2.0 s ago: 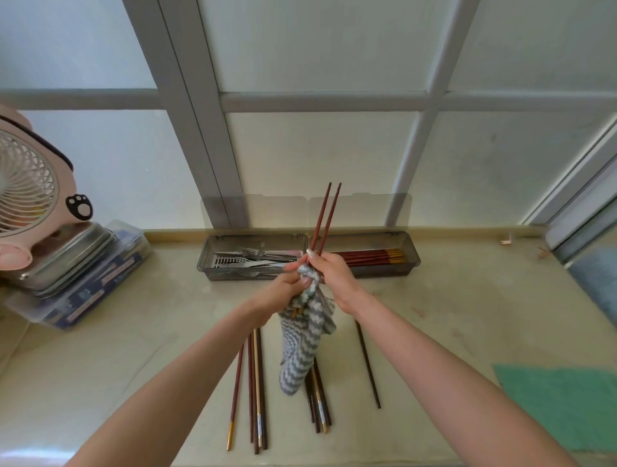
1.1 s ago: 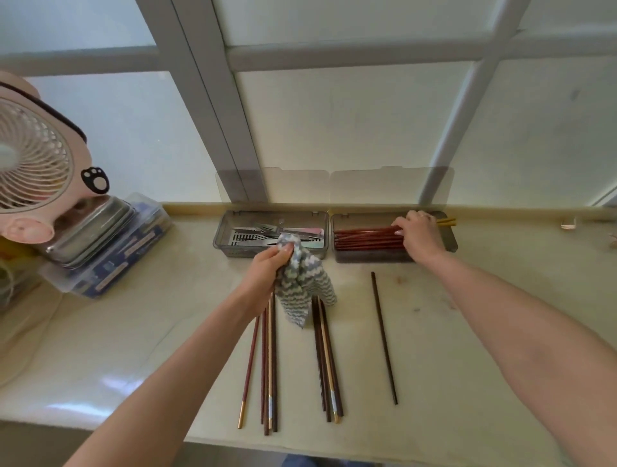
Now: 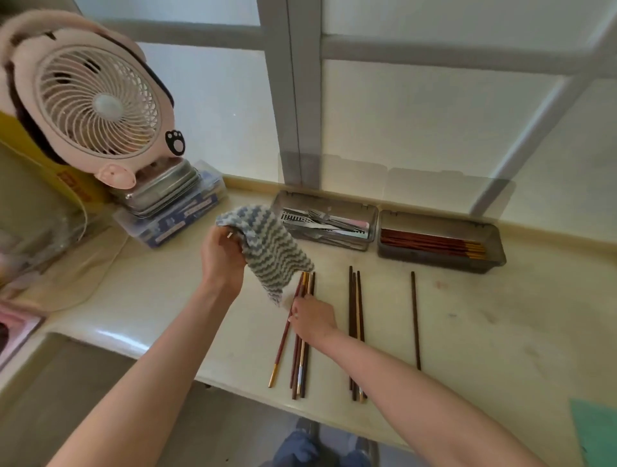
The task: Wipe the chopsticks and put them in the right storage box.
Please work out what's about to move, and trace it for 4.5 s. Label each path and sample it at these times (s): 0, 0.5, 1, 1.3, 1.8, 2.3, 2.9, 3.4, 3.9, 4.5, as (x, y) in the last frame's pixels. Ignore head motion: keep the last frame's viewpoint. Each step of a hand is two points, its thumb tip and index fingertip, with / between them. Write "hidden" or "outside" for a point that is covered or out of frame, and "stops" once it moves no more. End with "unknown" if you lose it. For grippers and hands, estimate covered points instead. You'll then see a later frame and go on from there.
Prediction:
grey and white striped cloth: (270, 250) (227, 269) (211, 264) (193, 271) (217, 275) (310, 288) (337, 281) (340, 290) (319, 297) (338, 264)
pair of red gold-ended chopsticks: (288, 330) (287, 327) (287, 320) (281, 328) (270, 296) (301, 263) (326, 278) (345, 266) (358, 229) (311, 221)
left hand: (231, 232)/(237, 231) (194, 256)/(204, 250) (179, 252)/(192, 244) (166, 258)/(177, 249) (190, 264)/(208, 249) (300, 257)/(305, 263) (344, 241)/(344, 255) (350, 266)/(345, 279) (310, 274)/(324, 282) (336, 239)/(336, 241)
right hand: (293, 310)/(295, 307) (287, 308)/(302, 300) (279, 290)/(286, 291) (284, 322)/(268, 322) (266, 300)/(259, 295) (305, 248)/(300, 237) (333, 224)/(335, 217) (381, 210)/(380, 209) (416, 206)/(418, 204) (343, 257)/(347, 259)

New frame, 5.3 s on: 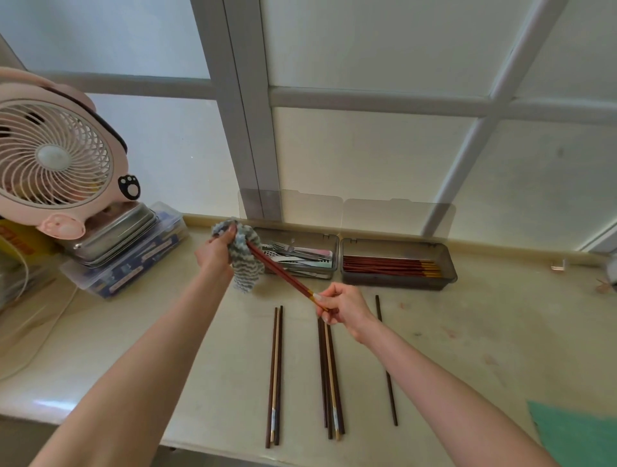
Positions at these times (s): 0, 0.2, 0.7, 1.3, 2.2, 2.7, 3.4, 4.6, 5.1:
grey and white striped cloth: (243, 254) (271, 261) (292, 287) (322, 306) (261, 275) (252, 290) (245, 291) (242, 302) (274, 291)
pair of red gold-ended chopsticks: (281, 272) (276, 263) (263, 252) (380, 226) (393, 263) hidden hidden hidden hidden
pair of dark brown chopsticks: (324, 372) (324, 372) (324, 372) (324, 372) (324, 372) (322, 365) (316, 334) (330, 368) (307, 305)
left hand: (239, 227)/(234, 237) (269, 248)/(270, 253) (292, 271)/(299, 274) (340, 291)/(333, 283) (245, 253)/(250, 248) (228, 264)/(234, 259) (223, 267)/(228, 263) (230, 276)/(229, 276) (248, 272)/(271, 269)
right hand: (314, 302)/(321, 301) (310, 293)/(315, 294) (303, 282)/(304, 278) (369, 238)/(360, 241) (342, 301)/(343, 306) (324, 331)/(326, 326) (300, 318)/(302, 313) (332, 363)/(327, 369) (295, 288)/(293, 287)

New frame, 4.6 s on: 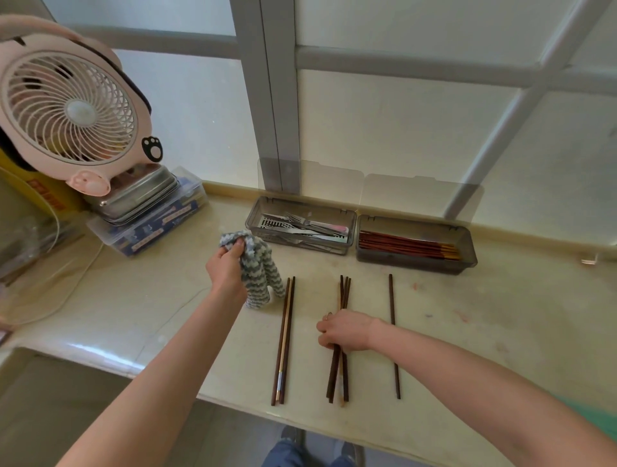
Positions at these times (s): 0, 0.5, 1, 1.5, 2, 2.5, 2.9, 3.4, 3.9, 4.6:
grey and white striped cloth: (256, 268) (289, 259) (303, 253) (300, 277) (295, 256) (302, 251) (302, 247) (311, 265) (310, 272) (303, 268)
pair of dark brown chopsticks: (338, 339) (320, 273) (315, 292) (315, 306) (316, 300) (309, 282) (304, 267) (299, 249) (292, 250) (289, 263)
left hand: (245, 241)/(244, 241) (264, 239)/(286, 238) (302, 244)/(305, 236) (297, 227)/(305, 241) (287, 231)/(293, 236) (300, 237)/(310, 241) (288, 229)/(299, 231) (301, 242)/(310, 244) (295, 241)/(304, 242) (292, 251)/(300, 251)
right hand: (340, 335)/(334, 340) (309, 258)/(308, 256) (301, 274)/(303, 278) (303, 282)/(301, 288) (300, 278)/(297, 293) (296, 259)/(291, 268) (298, 278)/(298, 290) (297, 261)/(300, 277) (316, 271)/(315, 258) (314, 284)/(303, 280)

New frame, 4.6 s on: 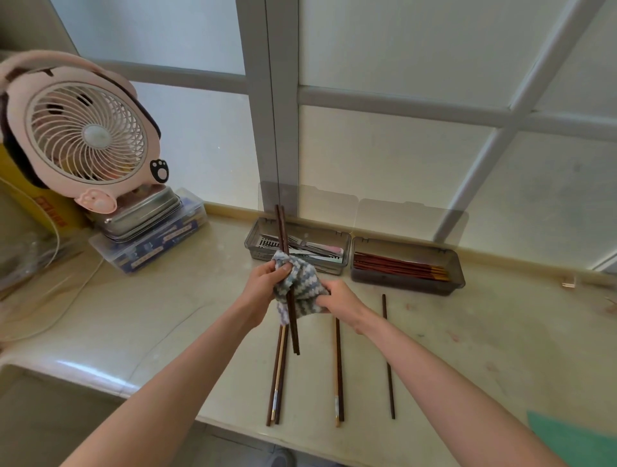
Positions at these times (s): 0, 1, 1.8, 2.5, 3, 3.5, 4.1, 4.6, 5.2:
grey and white striped cloth: (301, 285) (321, 317) (332, 282) (331, 289) (285, 259) (257, 277) (236, 289) (245, 278) (258, 290)
pair of dark brown chopsticks: (288, 279) (344, 273) (417, 257) (405, 262) stops
light bamboo chopstick: (336, 362) (336, 362) (336, 362) (336, 362) (336, 362) (332, 366) (283, 369) (285, 369) (294, 320)
light bamboo chopstick: (280, 362) (280, 362) (280, 362) (280, 362) (280, 362) (280, 362) (280, 362) (280, 361) (292, 320)
left hand: (291, 269)/(298, 269) (337, 283)/(333, 297) (328, 247)/(335, 258) (322, 255)/(331, 263) (254, 233)/(262, 227) (218, 246)/(232, 239) (203, 262)/(220, 257) (217, 252)/(233, 250) (256, 260)/(267, 270)
right hand: (311, 301)/(301, 297) (381, 236)/(371, 246) (463, 248)/(451, 254) (392, 261)/(401, 257) (343, 308)/(339, 307) (329, 328)/(334, 325) (291, 326)/(290, 322) (287, 331)/(282, 327) (304, 295)/(305, 295)

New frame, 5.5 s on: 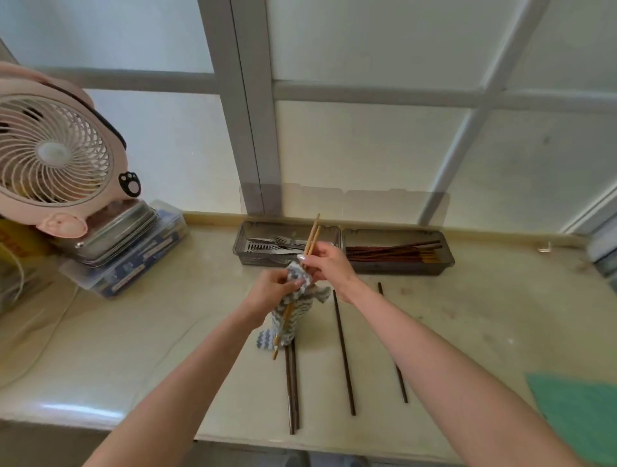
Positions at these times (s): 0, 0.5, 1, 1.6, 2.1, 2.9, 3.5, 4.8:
grey and white striped cloth: (291, 308) (286, 267) (244, 246) (293, 289) (314, 287) (328, 300) (334, 293) (324, 284)
light bamboo chopstick: (297, 287) (275, 250) (284, 264) (276, 249) (312, 226) (401, 230) (400, 252) hidden
light bamboo chopstick: (295, 287) (277, 253) (281, 268) (272, 252) (310, 231) (393, 239) (391, 261) hidden
left hand: (302, 279)/(306, 285) (281, 251)/(283, 251) (232, 215)/(230, 217) (280, 245)/(277, 249) (317, 266)/(316, 267) (326, 271)/(325, 275) (329, 264)/(330, 266) (305, 252)/(309, 253)
right hand: (299, 259)/(300, 257) (293, 276)/(290, 292) (310, 289)/(312, 306) (325, 263)/(301, 282) (329, 244)/(335, 250) (398, 238)/(394, 242) (400, 250)/(398, 246) (379, 297)/(388, 293)

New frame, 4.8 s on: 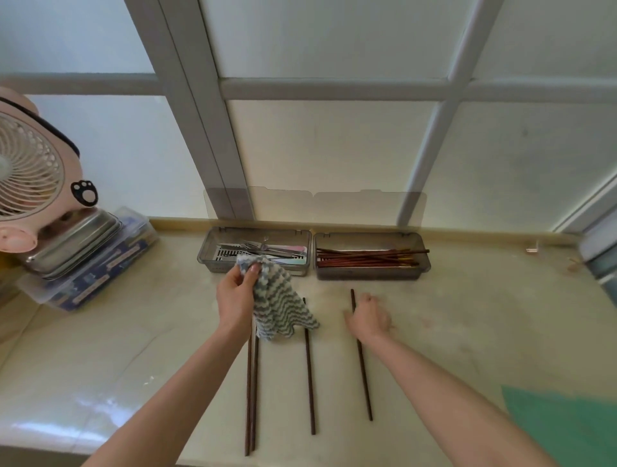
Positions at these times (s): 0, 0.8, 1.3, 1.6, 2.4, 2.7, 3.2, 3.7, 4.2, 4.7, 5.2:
grey and white striped cloth: (277, 299) (242, 308) (237, 309) (222, 295) (250, 312) (246, 308) (270, 333) (276, 342) (251, 325) (276, 297) (285, 277)
dark brown chopstick: (361, 354) (304, 367) (316, 355) (306, 370) (306, 382) (280, 367) (248, 326) (273, 311) (320, 264) (243, 285) (249, 235)
dark brown chopstick: (309, 366) (309, 366) (309, 366) (309, 366) (306, 372) (286, 354) (266, 305) (289, 288) (332, 255) (257, 279) (266, 233)
left hand: (256, 265)/(261, 266) (213, 272)/(225, 276) (207, 271)/(220, 279) (200, 264)/(212, 270) (222, 290)/(242, 289) (218, 291)/(237, 285) (267, 289)/(282, 287) (288, 300)/(288, 311) (239, 294)/(251, 298) (256, 270)/(261, 271) (298, 287)/(301, 285)
right hand: (350, 306)/(361, 300) (308, 330)/(310, 328) (295, 335)/(293, 328) (314, 380)/(297, 381) (318, 387)/(303, 382) (289, 364)/(276, 360) (286, 259)/(284, 266) (318, 245)/(313, 256) (370, 245)/(370, 245) (320, 281)/(314, 282) (297, 264)/(273, 281)

